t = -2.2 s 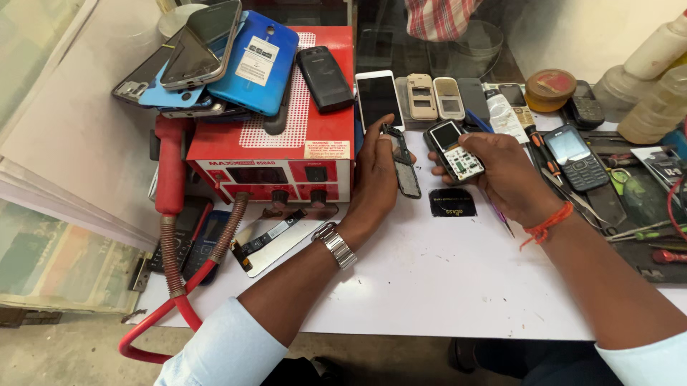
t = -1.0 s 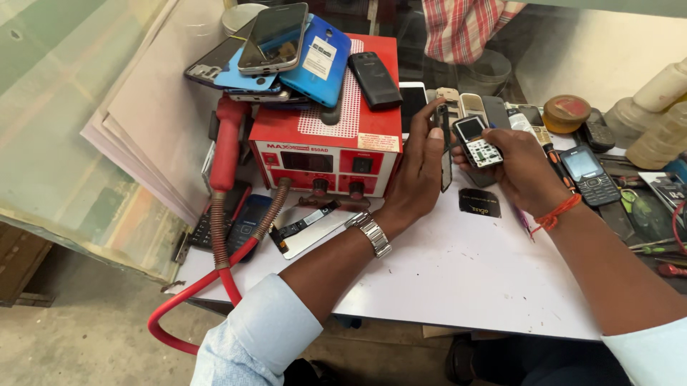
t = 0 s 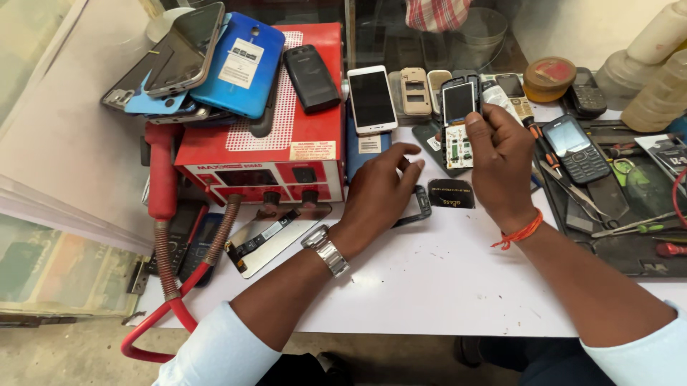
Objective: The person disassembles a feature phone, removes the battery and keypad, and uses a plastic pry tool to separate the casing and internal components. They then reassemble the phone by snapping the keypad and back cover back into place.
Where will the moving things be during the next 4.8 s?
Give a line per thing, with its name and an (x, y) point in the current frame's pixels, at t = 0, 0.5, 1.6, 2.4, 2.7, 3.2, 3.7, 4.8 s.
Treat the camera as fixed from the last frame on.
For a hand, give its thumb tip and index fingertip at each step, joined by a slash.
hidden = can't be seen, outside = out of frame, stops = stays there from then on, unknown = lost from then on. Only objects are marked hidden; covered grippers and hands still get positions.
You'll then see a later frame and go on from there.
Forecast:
opened feature phone body with exposed white keypad board: (459, 124) (428, 143) (425, 153) (420, 153) (424, 160) (429, 161) (408, 160) (419, 171)
purple precision screwdriver: (496, 199) (496, 199) (496, 199) (496, 199) (496, 199) (496, 199) (496, 199) (509, 141)
left hand: (419, 165)/(416, 154) (409, 133)/(430, 130) (403, 127)/(438, 118) (392, 132)/(427, 123) (398, 137)/(435, 133) (404, 137)/(439, 134) (385, 135)/(424, 135) (390, 139)/(442, 163)
right hand: (471, 115)/(462, 119) (442, 132)/(420, 130) (442, 139)/(409, 146) (450, 127)/(432, 159) (518, 343)/(523, 286) (429, 337)/(442, 296) (477, 165)/(507, 163) (480, 144)/(493, 143)

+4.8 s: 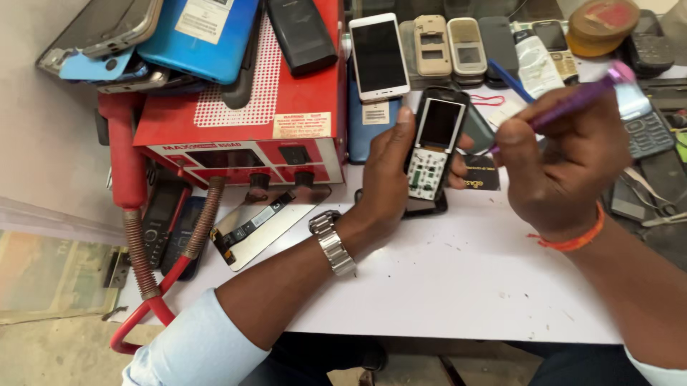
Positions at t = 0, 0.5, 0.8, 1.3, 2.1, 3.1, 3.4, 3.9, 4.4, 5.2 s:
opened feature phone body with exposed white keypad board: (434, 145) (439, 147) (437, 142) (426, 139) (429, 140) (415, 140) (409, 131) (417, 135) (417, 132) (420, 143)
purple precision screwdriver: (558, 109) (570, 130) (556, 118) (509, 143) (526, 127) (518, 139) stops
blue plastic toothbrush-like tool: (513, 85) (513, 85) (513, 85) (513, 85) (513, 85) (513, 85) (513, 85) (513, 85) (528, 92) (591, 75)
left hand: (400, 107)/(461, 135) (403, 106)/(468, 145) (410, 108)/(462, 127) (392, 102)/(454, 130) (393, 102)/(455, 128) (381, 104)/(438, 134) (380, 94)/(432, 122) (388, 98)/(442, 127) (385, 95)/(444, 124) (387, 108)/(445, 139)
right hand: (513, 112)/(530, 111) (547, 121)/(547, 122) (546, 106)/(525, 128) (493, 140)/(482, 143) (506, 102)/(493, 138) (515, 194)/(526, 181) (571, 284)/(583, 267) outside (520, 104)/(537, 98) (592, 62)/(572, 72)

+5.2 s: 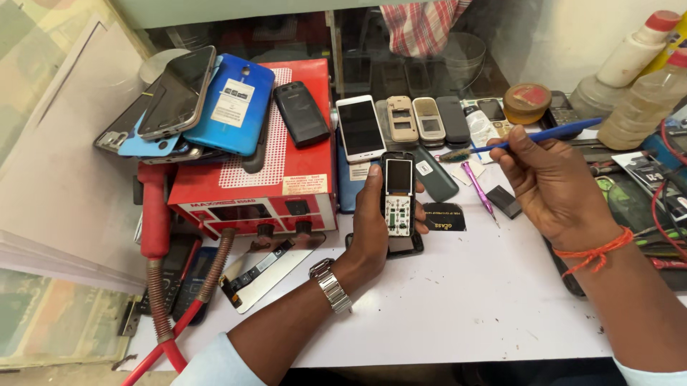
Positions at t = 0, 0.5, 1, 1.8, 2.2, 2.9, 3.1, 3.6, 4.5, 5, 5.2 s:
blue plastic toothbrush-like tool: (523, 139) (483, 206) (462, 228) (443, 197) (424, 218) (425, 219) (431, 220) (461, 204) (462, 200) (454, 213) (456, 212)
left hand: (369, 167)/(419, 190) (372, 161)/(426, 183) (362, 160)/(416, 169) (362, 155)/(411, 157) (367, 156)/(414, 153) (369, 156)/(418, 155) (362, 156)/(415, 153) (363, 151)/(415, 162) (386, 157)/(421, 167) stops
right hand: (522, 130)/(510, 137) (456, 208)/(454, 200) (443, 228)/(442, 219) (443, 215)/(448, 191) (427, 227)/(418, 231) (427, 228)/(429, 231) (434, 225)/(434, 231) (444, 198)/(455, 208) (432, 206)/(453, 200) (430, 219)/(446, 203) (431, 218)/(447, 206)

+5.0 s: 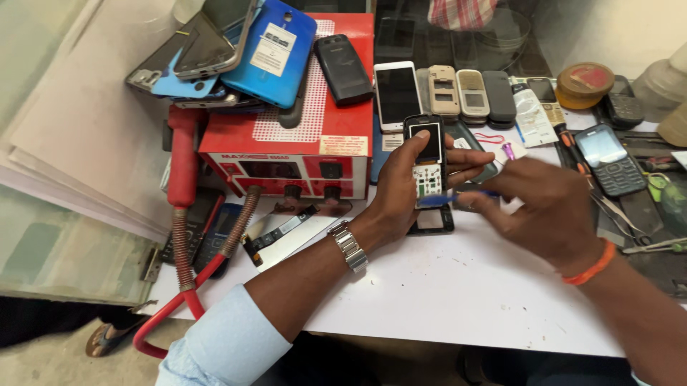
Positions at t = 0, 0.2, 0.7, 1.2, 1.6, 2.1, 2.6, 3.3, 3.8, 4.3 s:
opened feature phone body with exposed white keypad board: (426, 162) (428, 163) (425, 164) (430, 165) (427, 165) (424, 166) (427, 168) (433, 177) (428, 172) (422, 165)
blue plastic toothbrush-like tool: (492, 195) (493, 195) (488, 208) (502, 182) (492, 189) (498, 180) (518, 163) (467, 193) (462, 205) (460, 234)
left hand: (423, 132)/(457, 144) (425, 132)/(460, 147) (423, 133)/(458, 145) (425, 136)/(466, 149) (422, 137)/(466, 148) (420, 136)/(453, 148) (406, 126)/(454, 148) (418, 137)/(452, 163) (411, 130)/(456, 142) (400, 125)/(447, 132)
right hand: (462, 200)/(481, 185) (462, 199)/(481, 188) (460, 206)/(480, 193) (465, 187)/(489, 182) (464, 188)/(487, 184) (459, 182)/(483, 180) (505, 159)/(510, 156) (467, 190)/(459, 199) (457, 205)/(459, 225) (453, 230)/(461, 247)

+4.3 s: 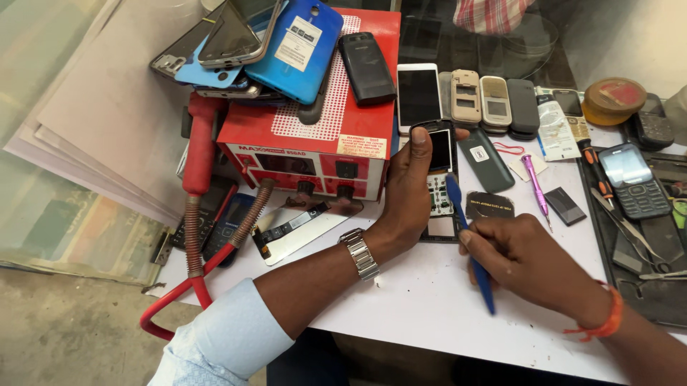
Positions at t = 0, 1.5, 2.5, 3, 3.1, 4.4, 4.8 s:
opened feature phone body with exposed white keypad board: (438, 170) (447, 182) (458, 169) (456, 171) (452, 168) (484, 197) (476, 174)
blue plastic toothbrush-like tool: (470, 243) (478, 231) (531, 244) (492, 227) (488, 248) (548, 128) (553, 140)
left hand: (419, 129)/(466, 139) (431, 141)/(477, 151) (437, 126)/(489, 140) (436, 125)/(485, 140) (428, 123)/(480, 140) (465, 151)/(514, 189) (468, 161)/(487, 181)
right hand: (463, 239)/(470, 257) (474, 227)/(475, 249) (533, 247)/(512, 238) (492, 236)/(481, 231) (486, 259)/(485, 253) (489, 150)/(489, 148) (567, 126)/(513, 137)

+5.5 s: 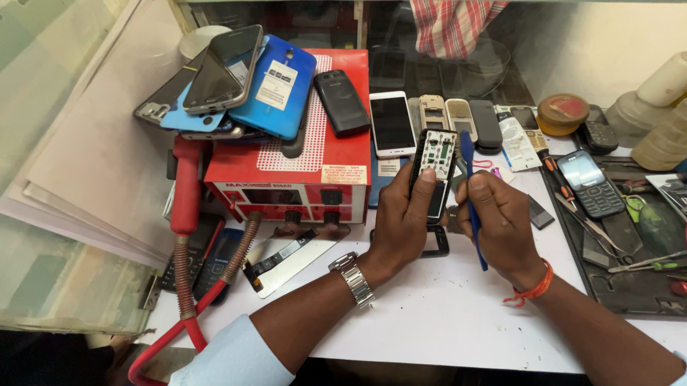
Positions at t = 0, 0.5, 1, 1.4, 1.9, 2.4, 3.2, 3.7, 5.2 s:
opened feature phone body with exposed white keypad board: (434, 175) (427, 173) (419, 170) (419, 172) (413, 171) (442, 181) (421, 165) (417, 164) (429, 167)
blue plastic toothbrush-like tool: (472, 200) (458, 205) (449, 217) (449, 221) (450, 225) (478, 197) (453, 197) (461, 238) (476, 253)
left hand: (429, 170)/(443, 180) (421, 167)/(432, 183) (414, 165)/(426, 173) (415, 179)/(421, 177) (410, 180)/(416, 170) (436, 186)/(438, 185) (418, 167)/(422, 164) (412, 160)/(423, 171) (424, 165)/(436, 173)
right hand: (477, 179)/(460, 205) (457, 184)/(446, 209) (443, 200)/(442, 228) (447, 212)/(447, 235) (446, 218)/(443, 235) (479, 192)/(465, 214) (447, 189)/(442, 206) (455, 241)/(453, 254) (470, 249)/(471, 263)

